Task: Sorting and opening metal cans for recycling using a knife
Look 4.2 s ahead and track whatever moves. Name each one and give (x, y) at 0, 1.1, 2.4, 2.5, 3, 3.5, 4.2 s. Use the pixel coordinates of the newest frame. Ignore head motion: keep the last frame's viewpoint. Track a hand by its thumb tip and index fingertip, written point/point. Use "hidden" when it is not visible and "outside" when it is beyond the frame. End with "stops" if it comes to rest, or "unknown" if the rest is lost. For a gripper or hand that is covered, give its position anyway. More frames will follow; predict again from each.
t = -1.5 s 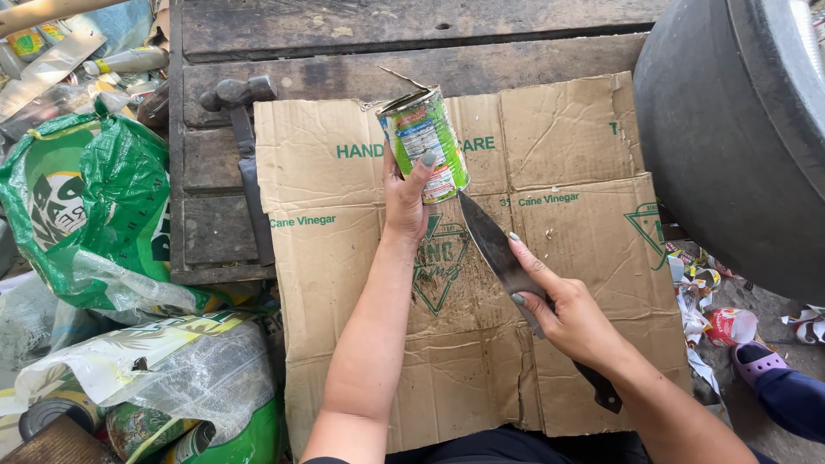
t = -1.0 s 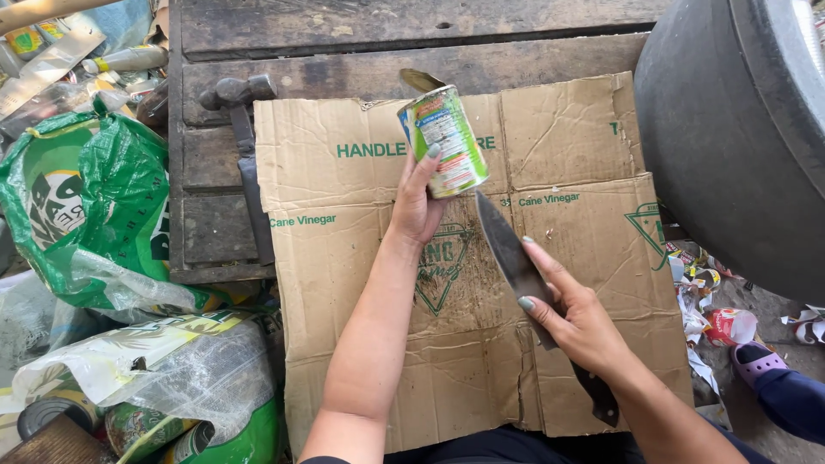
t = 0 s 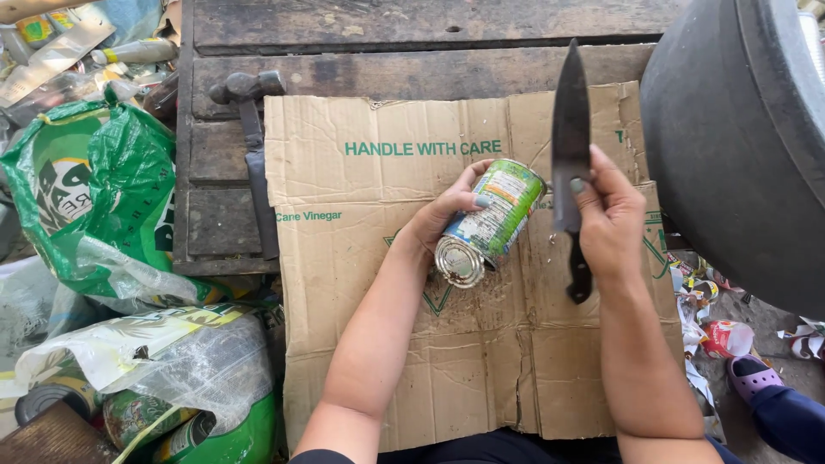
black-handled kitchen knife: (571, 174) (548, 170) (540, 181) (551, 180) (556, 180) (551, 171) (553, 169)
left hand: (484, 202)/(498, 161) (482, 201)/(515, 167) (472, 201)/(502, 186) (471, 202)/(498, 186) (476, 205)/(502, 168) stops
right hand: (574, 180)/(581, 142) (568, 180)/(552, 150) (529, 196)/(544, 155) (522, 200)/(557, 148) (508, 208)/(568, 143) (511, 188)/(542, 142) (510, 187)/(542, 142)

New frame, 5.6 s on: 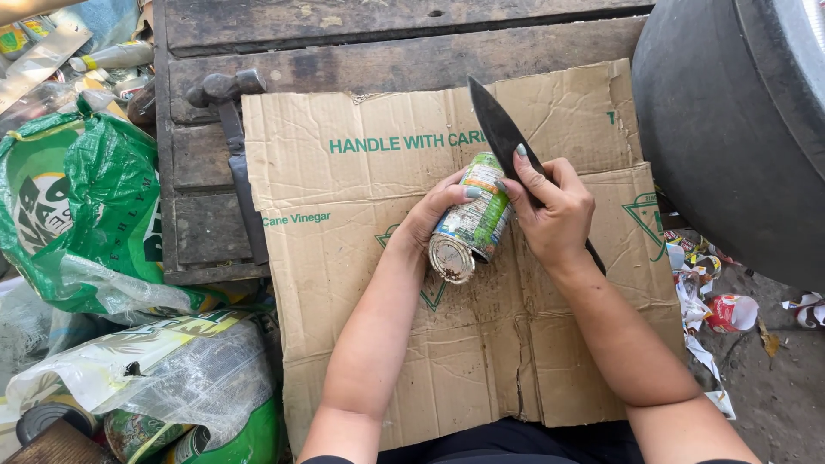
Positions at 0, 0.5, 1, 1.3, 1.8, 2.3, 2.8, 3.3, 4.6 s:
green-labelled tin can: (474, 206) (470, 190) (468, 203) stops
black-handled kitchen knife: (523, 168) (528, 200) (505, 212) stops
left hand: (474, 199)/(494, 167) (453, 187)/(468, 121) (468, 194)/(472, 127) (477, 209)/(477, 135) (471, 202)/(470, 130) (478, 207)/(475, 133) (480, 209)/(477, 135) (484, 215)/(480, 137) (482, 208)/(478, 136)
right hand: (500, 182)/(512, 152) (521, 179)/(522, 143) (487, 167)/(480, 135) (506, 186)/(482, 164) (493, 179)/(482, 164) (496, 181)/(482, 169) (508, 186)/(490, 173) (498, 194)/(489, 178) (501, 180)/(497, 160)

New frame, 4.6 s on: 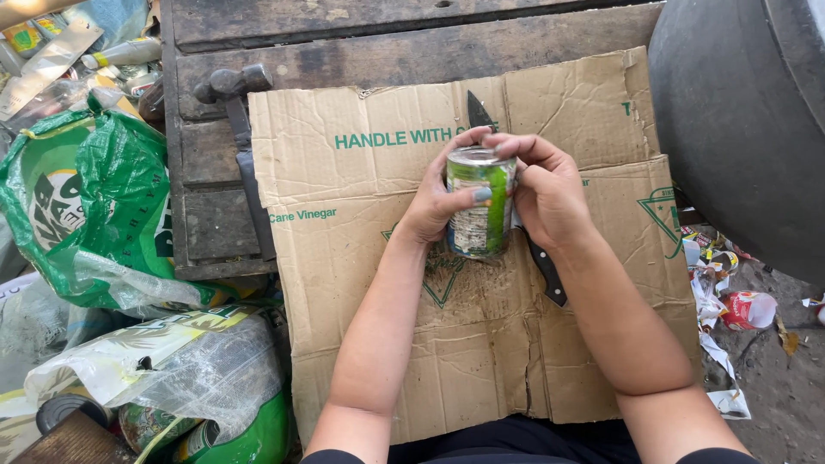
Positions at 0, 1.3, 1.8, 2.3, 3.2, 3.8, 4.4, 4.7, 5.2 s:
green-labelled tin can: (480, 204) (476, 206) (478, 207) (476, 208) (471, 219) (472, 190) stops
left hand: (489, 206)/(485, 132) (488, 207)/(486, 133) (487, 203)/(487, 134) (481, 198)/(486, 135) (490, 210)/(495, 144) (485, 165)/(468, 127) (497, 181)/(470, 140) (502, 182)/(473, 142) (499, 175)/(470, 138)
right hand: (509, 177)/(504, 156) (510, 183)/(512, 171) (508, 178)/(510, 169) (507, 168)/(497, 156) (505, 185)/(509, 170) (488, 159)/(501, 144) stops

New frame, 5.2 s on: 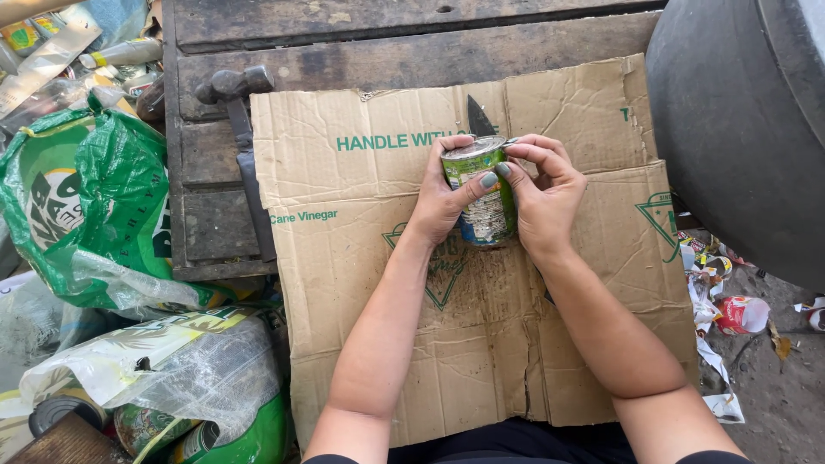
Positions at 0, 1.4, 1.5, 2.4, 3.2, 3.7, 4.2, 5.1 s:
green-labelled tin can: (480, 192) (478, 209) (477, 212) (471, 224) (474, 222) (473, 221) (472, 220) (531, 189)
left hand: (503, 179)/(475, 142) (491, 182)/(473, 155) (485, 181)/(472, 157) (464, 182)/(474, 171) (466, 179)/(472, 171) (463, 175)/(465, 176) (463, 180)/(469, 175) (496, 186)/(504, 168)
right hand: (498, 160)/(509, 149) (459, 219)/(493, 143) (453, 223)/(490, 144) (446, 219)/(474, 158) (449, 217)/(476, 159) (448, 217)/(474, 159) (447, 215)/(472, 160) (564, 170)/(551, 107)

